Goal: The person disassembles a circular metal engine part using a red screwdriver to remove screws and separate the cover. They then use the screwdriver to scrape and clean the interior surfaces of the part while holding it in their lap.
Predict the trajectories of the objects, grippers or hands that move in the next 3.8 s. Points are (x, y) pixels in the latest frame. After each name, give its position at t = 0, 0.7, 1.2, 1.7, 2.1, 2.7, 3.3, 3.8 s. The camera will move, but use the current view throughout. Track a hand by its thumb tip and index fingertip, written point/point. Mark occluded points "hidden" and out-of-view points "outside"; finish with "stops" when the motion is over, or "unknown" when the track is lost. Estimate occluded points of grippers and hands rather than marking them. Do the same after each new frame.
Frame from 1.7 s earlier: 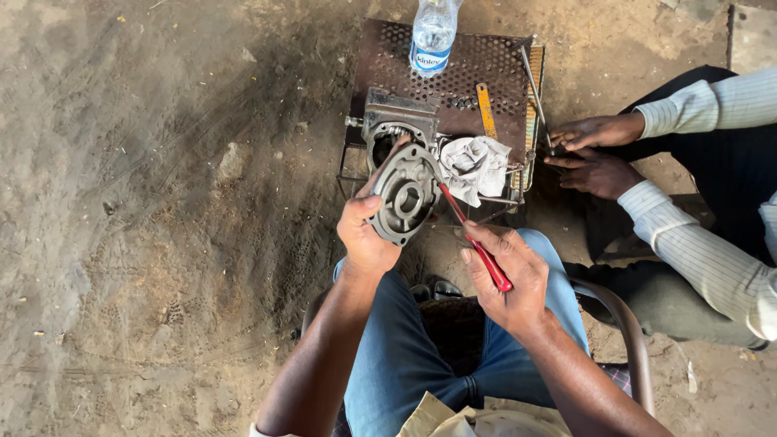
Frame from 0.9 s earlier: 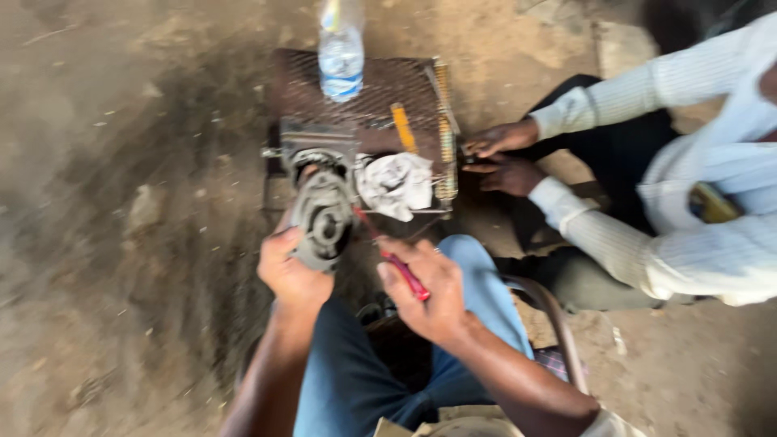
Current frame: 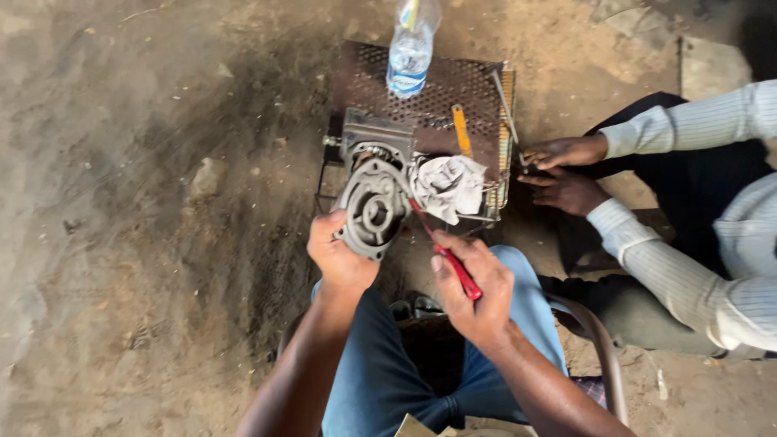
round gray metal engine cover: (373, 209) (374, 206) (381, 205) (389, 209) stops
red screwdriver: (439, 245) (463, 254) (456, 266) (444, 277) (449, 284) (440, 279) (448, 272) (439, 271)
left hand: (336, 210)/(372, 178) (336, 211)/(366, 161) (345, 221)/(375, 156) (361, 230)/(386, 160) (335, 216)/(379, 159) (349, 222)/(391, 165) (344, 220)/(391, 163) (341, 222)/(386, 164)
right hand: (435, 258)/(439, 232) (463, 258)/(461, 242) (458, 273)/(460, 255) (444, 285)/(445, 263) (455, 293)/(455, 272) (438, 288)/(439, 266) (452, 281)/(451, 261) (444, 283)/(442, 261)

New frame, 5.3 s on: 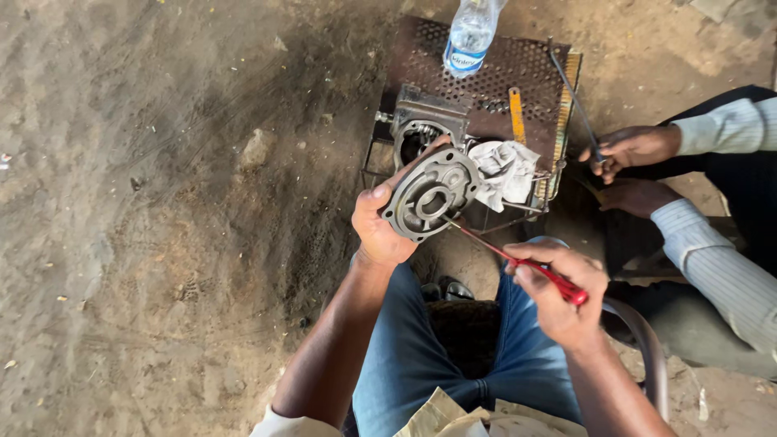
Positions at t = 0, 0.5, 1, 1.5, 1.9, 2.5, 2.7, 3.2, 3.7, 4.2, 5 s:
round gray metal engine cover: (431, 194) (433, 190) (426, 195) (407, 190) (412, 189) (412, 186) (412, 188) (411, 187) (407, 183) stops
red screwdriver: (515, 260) (503, 267) (485, 270) (527, 236) (460, 235) (452, 245) (457, 234) (456, 235) (456, 234) (454, 241) (499, 255)
left hand: (380, 185)/(443, 143) (380, 182)/(437, 143) (372, 189)/(430, 138) (356, 189)/(399, 137) (361, 185)/(406, 151) (364, 183)/(410, 149) (362, 184)/(410, 155) (362, 183)/(408, 152) (358, 181)/(398, 138) (357, 178)/(404, 148) (358, 173)/(407, 132)
right hand: (524, 269)/(514, 252) (515, 278)/(503, 260) (506, 277)/(488, 262) (520, 256)/(515, 237) (447, 256)/(449, 233) (436, 278)/(439, 254) (441, 271)/(444, 242) (434, 268)/(441, 241) (442, 259)/(447, 246) (446, 263)/(451, 246) (501, 257)/(499, 246)

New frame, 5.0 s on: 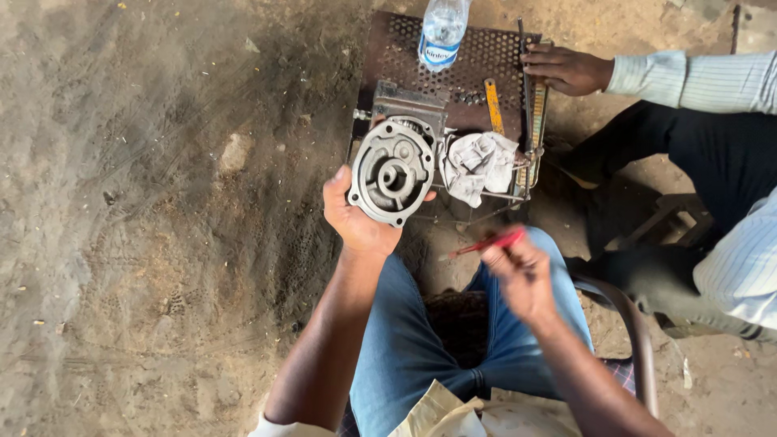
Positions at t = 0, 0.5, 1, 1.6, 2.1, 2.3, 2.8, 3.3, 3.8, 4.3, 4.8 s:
round gray metal engine cover: (392, 174) (391, 172) (403, 172) (400, 171) (400, 172) (398, 173) (403, 171) (406, 178) (422, 183) (421, 183) (407, 187)
red screwdriver: (484, 244) (516, 218) (478, 250) (447, 278) (441, 284) (438, 284) (441, 274) (445, 281) (501, 262) (514, 256) (496, 213)
left hand: (340, 170)/(386, 127) (344, 158)/(393, 135) (364, 159)/(399, 138) (366, 160)/(401, 147) (376, 162)/(390, 126) (378, 168)/(385, 126) (393, 174)/(394, 129) (393, 179)/(396, 133) (436, 217)/(419, 145) (435, 212)/(417, 144) (386, 188)/(402, 139)
right hand: (486, 246)/(485, 235) (523, 215)/(537, 197) (461, 252)/(494, 246) (431, 268)/(426, 253) (423, 263)/(420, 250) (423, 263)/(420, 246) (426, 245)/(428, 226) (427, 254)/(428, 234) (476, 235)/(479, 219) (493, 238)/(494, 227) (493, 198)/(491, 203)

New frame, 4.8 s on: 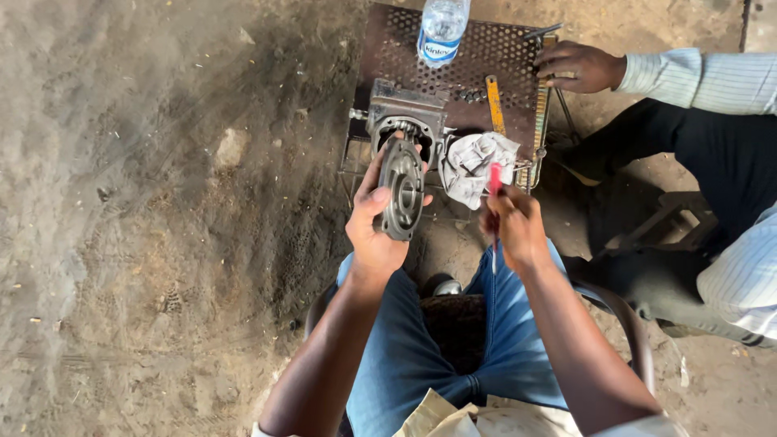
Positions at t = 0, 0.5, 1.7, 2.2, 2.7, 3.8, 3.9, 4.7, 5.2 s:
round gray metal engine cover: (402, 188) (401, 185) (408, 193) (415, 205) (424, 191) (454, 191) (456, 191) (449, 211) (431, 203)
red screwdriver: (494, 214) (462, 129) (469, 136) stops
yellow hacksaw blade: (497, 112) (497, 112) (548, 121) (534, 132) (484, 184) (522, 180) (522, 180) (494, 165) (523, 148)
left hand: (379, 191)/(396, 137) (365, 176)/(400, 136) (359, 187)/(416, 137) (378, 194)/(425, 145) (406, 164)/(409, 147) (406, 177)/(423, 157) (405, 178)/(423, 154) (455, 207)/(447, 173) (416, 175)/(442, 189)
right hand: (492, 195)/(490, 200) (461, 135)/(467, 117) (525, 143)/(526, 140) (512, 172)/(506, 170) (446, 218)/(466, 201) (510, 175)/(509, 184) (511, 177)/(510, 185) (480, 173)/(486, 182) (512, 161)/(506, 174)

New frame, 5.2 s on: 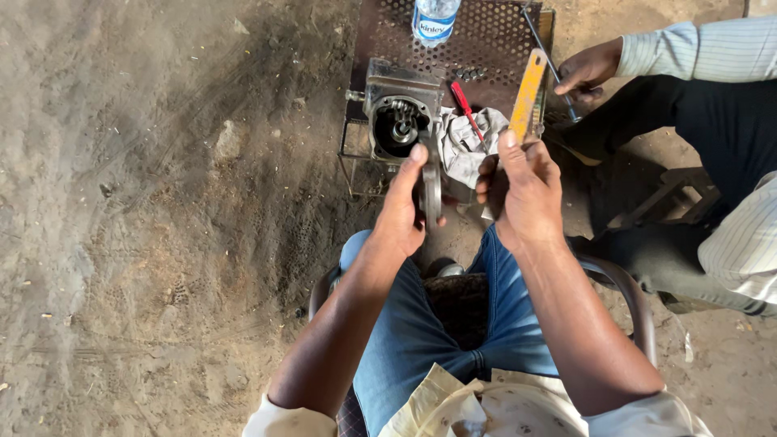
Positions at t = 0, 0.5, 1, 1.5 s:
yellow hacksaw blade: (520, 121) (534, 112) (554, 88) (550, 85)
left hand: (414, 154)/(440, 169) (410, 143)/(429, 149) (410, 147)/(423, 144) (415, 147)/(418, 152)
right hand: (509, 135)/(503, 150) (482, 161)/(493, 141) (464, 151)/(525, 96) (448, 165)/(519, 95)

